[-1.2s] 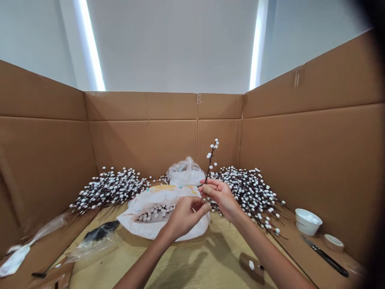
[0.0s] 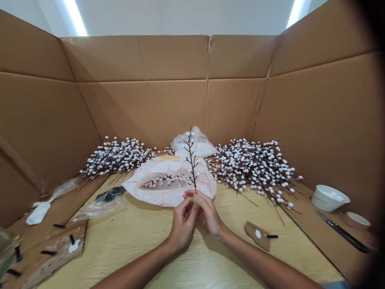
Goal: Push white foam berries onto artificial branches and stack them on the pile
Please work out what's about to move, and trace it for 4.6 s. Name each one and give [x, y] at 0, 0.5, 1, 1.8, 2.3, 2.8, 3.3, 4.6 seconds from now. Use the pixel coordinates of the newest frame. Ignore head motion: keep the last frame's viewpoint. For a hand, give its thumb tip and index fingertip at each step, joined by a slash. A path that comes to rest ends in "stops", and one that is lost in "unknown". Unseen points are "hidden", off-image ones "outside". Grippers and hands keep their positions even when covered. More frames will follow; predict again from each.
brown artificial branch with white berries: [192, 164] [193, 164] [192, 165] [193, 162] [191, 160] [195, 162] [200, 163] [206, 169]
small black glue applicator stick: [273, 236] [273, 236] [273, 236] [273, 236] [273, 235] [273, 234] [286, 230] [216, 163]
left hand: [201, 203]/[202, 206] [198, 207]/[198, 212] [197, 207]/[198, 211] [197, 205]/[200, 209] [199, 208]/[201, 211] [203, 210]/[204, 210] [204, 213]/[206, 212] [201, 213]/[202, 216]
right hand: [193, 196]/[187, 195] [187, 201]/[184, 201] [188, 199]/[184, 204] [189, 198]/[185, 200] [239, 190]/[236, 182] [276, 235]/[272, 230] [282, 228]/[282, 229] [222, 167]/[218, 165]

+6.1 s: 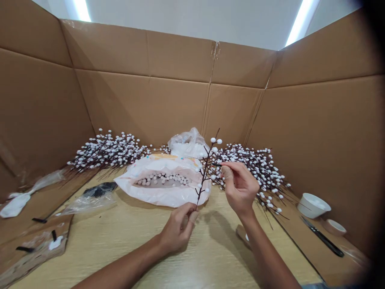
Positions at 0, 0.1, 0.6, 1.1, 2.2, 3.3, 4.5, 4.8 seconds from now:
brown artificial branch with white berries: [205, 169] [205, 168] [205, 168] [205, 168] [204, 167] [190, 162] [201, 170] [198, 165]
small black glue applicator stick: [219, 164] [219, 163] [218, 163] [218, 162] [217, 162] [273, 204] [264, 244] [264, 244]
left hand: [196, 214]/[197, 217] [196, 214]/[198, 217] [196, 214]/[198, 218] [196, 215]/[197, 218] [196, 213]/[197, 217] [196, 206]/[195, 208] [200, 214]/[200, 218] [199, 217]/[200, 221]
right hand: [224, 169]/[220, 166] [225, 169]/[221, 165] [223, 169]/[220, 164] [225, 167]/[222, 164] [224, 168]/[221, 165] [277, 202]/[272, 204] [263, 227]/[256, 222] [196, 202]/[192, 198]

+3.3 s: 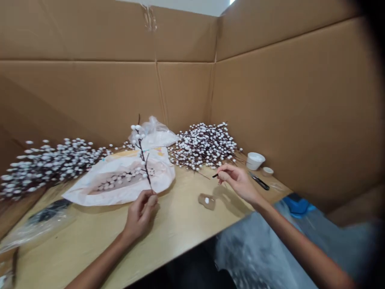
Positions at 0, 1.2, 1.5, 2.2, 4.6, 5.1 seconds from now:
brown artificial branch with white berries: [144, 158] [155, 163] [148, 160] [132, 161] outside [13, 148]
small black glue applicator stick: [215, 175] [215, 205] stops
left hand: [156, 197]/[157, 199] [159, 204]/[162, 206] [157, 206]/[160, 209] [125, 152]/[123, 141] outside [23, 135]/outside
right hand: [219, 173]/[217, 175] [213, 195]/[209, 192] [148, 196]/[147, 193] [137, 184]/[138, 185] unknown

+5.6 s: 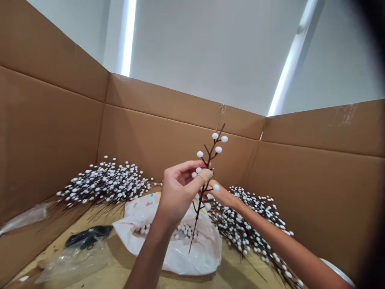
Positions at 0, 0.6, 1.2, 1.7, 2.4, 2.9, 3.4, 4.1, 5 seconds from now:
brown artificial branch with white berries: [203, 187] [262, 210] [253, 200] [257, 199] [253, 191] [251, 190] [250, 190] [251, 191] [241, 191]
white foam berry: hidden hidden [258, 187] [266, 187] [262, 188] [257, 188] [255, 189] [255, 189] [243, 188]
left hand: [214, 172]/[210, 167] [268, 200]/[262, 192] [257, 190]/[255, 182] [261, 194]/[260, 187] [259, 195]/[259, 187] [257, 195]/[259, 189] [254, 194]/[256, 189] [259, 194]/[253, 187] [250, 198]/[242, 183]

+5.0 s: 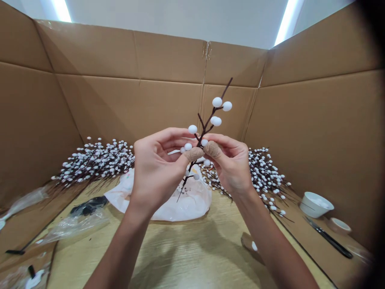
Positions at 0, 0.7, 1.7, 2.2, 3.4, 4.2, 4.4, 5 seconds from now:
brown artificial branch with white berries: [199, 145] [171, 139] [170, 142] [180, 137] [196, 178] [201, 183] stops
small black glue applicator stick: hidden hidden hidden hidden [270, 243] [275, 233] [266, 241] [264, 244]
white foam berry: [205, 142] [171, 120] [171, 125] [173, 118] hidden hidden hidden hidden
left hand: [209, 152]/[199, 134] [175, 131]/[164, 121] [175, 133]/[167, 123] [184, 167]/[178, 144] [203, 222]/[200, 221] [205, 231]/[204, 232] stops
right hand: [205, 145]/[205, 140] [190, 195]/[180, 171] [177, 194]/[178, 196] [177, 185]/[179, 187] [280, 250]/[274, 241] [279, 236]/[279, 238] [273, 240]/[271, 242] [273, 247]/[265, 250]

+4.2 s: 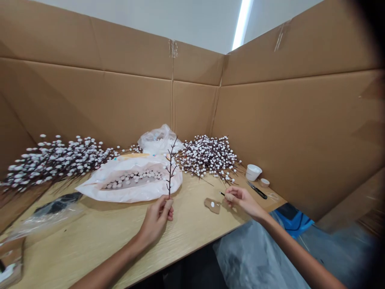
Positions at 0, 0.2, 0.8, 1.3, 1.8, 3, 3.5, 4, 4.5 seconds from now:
brown artificial branch with white berries: [170, 168] [170, 167] [170, 168] [170, 168] [170, 169] [156, 170] [158, 166] [161, 167] [161, 165]
small black glue applicator stick: [223, 193] [217, 200] [217, 203] [217, 204] [218, 207] [172, 168] [170, 180] [170, 181] [173, 178]
left hand: [174, 201]/[174, 203] [173, 201]/[174, 204] [174, 201]/[174, 203] [173, 202]/[174, 203] [173, 201]/[174, 204] [166, 198]/[167, 201] [168, 199]/[168, 203] stops
right hand: [224, 194]/[226, 197] [220, 197]/[221, 200] [221, 203]/[217, 207] [221, 203]/[217, 202] [219, 203]/[219, 203] [175, 168]/[173, 167] [174, 178]/[173, 180] [175, 180]/[173, 183] [176, 177]/[176, 179]

